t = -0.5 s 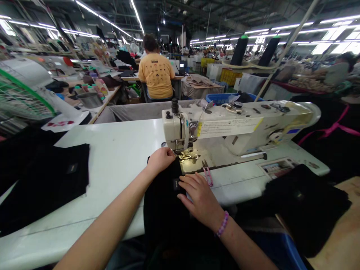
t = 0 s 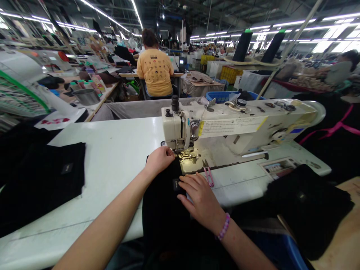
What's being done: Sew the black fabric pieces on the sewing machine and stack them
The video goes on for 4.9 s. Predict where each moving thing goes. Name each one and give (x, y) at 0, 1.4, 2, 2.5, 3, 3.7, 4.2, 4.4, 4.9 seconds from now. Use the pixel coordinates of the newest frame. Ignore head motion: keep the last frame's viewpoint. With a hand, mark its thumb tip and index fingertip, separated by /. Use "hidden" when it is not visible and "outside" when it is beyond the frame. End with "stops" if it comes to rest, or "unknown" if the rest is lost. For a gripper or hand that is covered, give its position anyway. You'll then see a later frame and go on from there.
black fabric piece with label: (165, 197) (162, 192) (157, 193) (159, 189) (165, 187) (166, 182) (166, 181) (165, 180) (164, 175)
left hand: (172, 155)/(171, 160) (146, 240)/(145, 246) (141, 245)/(147, 244) (137, 236)/(141, 253) (143, 237)/(145, 254) (173, 222)/(173, 209) (182, 210)/(182, 215) (183, 211)/(184, 211) (181, 202)/(187, 192)
right hand: (180, 195)/(177, 185) (156, 234)/(145, 235) (154, 235)/(140, 238) (173, 214)/(161, 207) (187, 207)/(188, 218) (184, 203)/(187, 215) (194, 207)/(191, 202) (191, 211)/(188, 211) (191, 215)/(182, 211)

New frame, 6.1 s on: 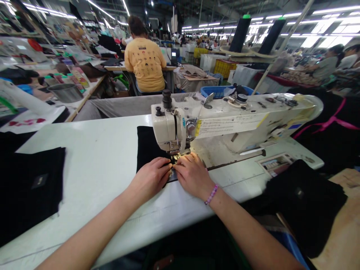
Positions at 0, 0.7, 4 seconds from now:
black fabric piece with label: (151, 150) (149, 144) (313, 202)
black fabric piece with label: (27, 192) (27, 192) (169, 222)
left hand: (170, 171)/(173, 170) (167, 163)/(168, 153) (182, 187)/(189, 165)
right hand: (176, 170)/(174, 171) (179, 190)/(175, 188) (265, 242)/(256, 212)

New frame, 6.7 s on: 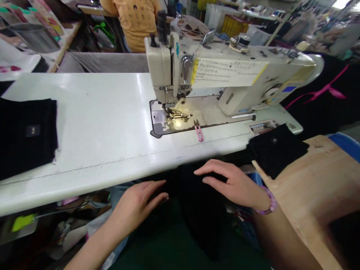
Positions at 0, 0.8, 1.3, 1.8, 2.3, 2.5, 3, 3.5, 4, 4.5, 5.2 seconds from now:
black fabric piece with label: (194, 199) (178, 165) (171, 144) (174, 171) (179, 172) (181, 174) (190, 180) (177, 185) (174, 169) (169, 172) (170, 180)
left hand: (164, 195)/(167, 182) (168, 125)/(180, 123) (83, 93)/(151, 105) (169, 149)/(178, 130) (164, 156)/(171, 127) (173, 163)/(175, 128) (177, 147)/(176, 154) (172, 128)/(169, 140) (175, 119)/(168, 132) (167, 144)/(174, 136) (165, 142)/(166, 145)
right hand: (204, 179)/(194, 176) (192, 131)/(190, 109) (198, 140)/(190, 135) (172, 159)/(181, 141) (165, 155)/(182, 146) (174, 150)/(184, 147) (177, 157)/(192, 154) (177, 165)/(204, 156) (179, 144)/(183, 138) (175, 140)/(174, 141) (171, 144)/(172, 145)

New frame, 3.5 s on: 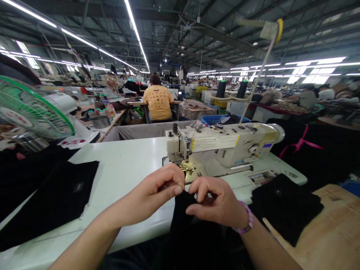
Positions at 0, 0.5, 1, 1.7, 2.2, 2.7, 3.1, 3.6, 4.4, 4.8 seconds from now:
black fabric piece with label: (186, 229) (184, 217) (181, 221) (181, 228) (155, 205) (160, 206) (186, 217) (172, 213) (170, 213) (169, 209)
left hand: (183, 187)/(181, 194) (185, 180)/(180, 187) (180, 197)/(184, 190) (179, 195)/(179, 198) (137, 170)/(132, 168) (136, 171)/(132, 170) (166, 187)/(176, 168) (169, 164)/(171, 169) (172, 173)/(171, 177) (172, 170)/(171, 173)
right hand: (186, 213)/(203, 206) (187, 197)/(190, 192) (185, 194)/(184, 194) (182, 197)/(183, 198) (186, 187)/(194, 187) (193, 177)/(194, 178) (190, 183)/(190, 187) (182, 193)/(181, 193) (177, 193)/(176, 185) (176, 189)/(175, 181)

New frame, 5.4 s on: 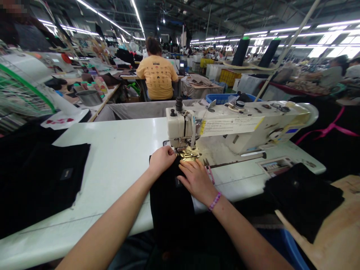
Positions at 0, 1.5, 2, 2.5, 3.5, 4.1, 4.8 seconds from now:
black fabric piece with label: (171, 198) (164, 188) (160, 192) (160, 193) (170, 187) (169, 187) (169, 178)
left hand: (174, 155)/(172, 158) (156, 233)/(153, 243) (147, 239)/(151, 245) (147, 243)/(154, 246) (151, 238)/(161, 249) (155, 236)/(151, 237) (187, 205)/(189, 205)
right hand: (178, 176)/(178, 167) (159, 235)/(145, 229) (164, 232)/(150, 235) (160, 236)/(145, 239) (193, 210)/(193, 220) (192, 205)/(193, 215) (197, 210)/(192, 211)

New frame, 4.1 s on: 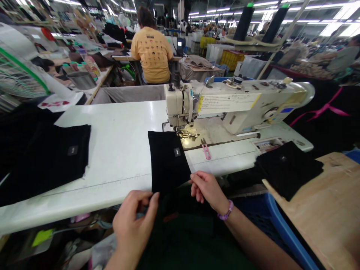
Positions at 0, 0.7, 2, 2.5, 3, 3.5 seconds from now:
black fabric piece with label: (168, 160) (167, 153) (162, 134) (159, 125) (157, 123) (151, 135)
left hand: (157, 195)/(153, 197) (185, 175)/(186, 175) (180, 154)/(181, 154) (176, 141)/(177, 142) (174, 139)/(175, 134) (157, 145)/(156, 142)
right hand: (189, 175)/(189, 184) (193, 178)/(188, 179) (181, 152)/(178, 152) (178, 143)/(177, 143) (180, 163)/(177, 159) (181, 163)/(177, 160)

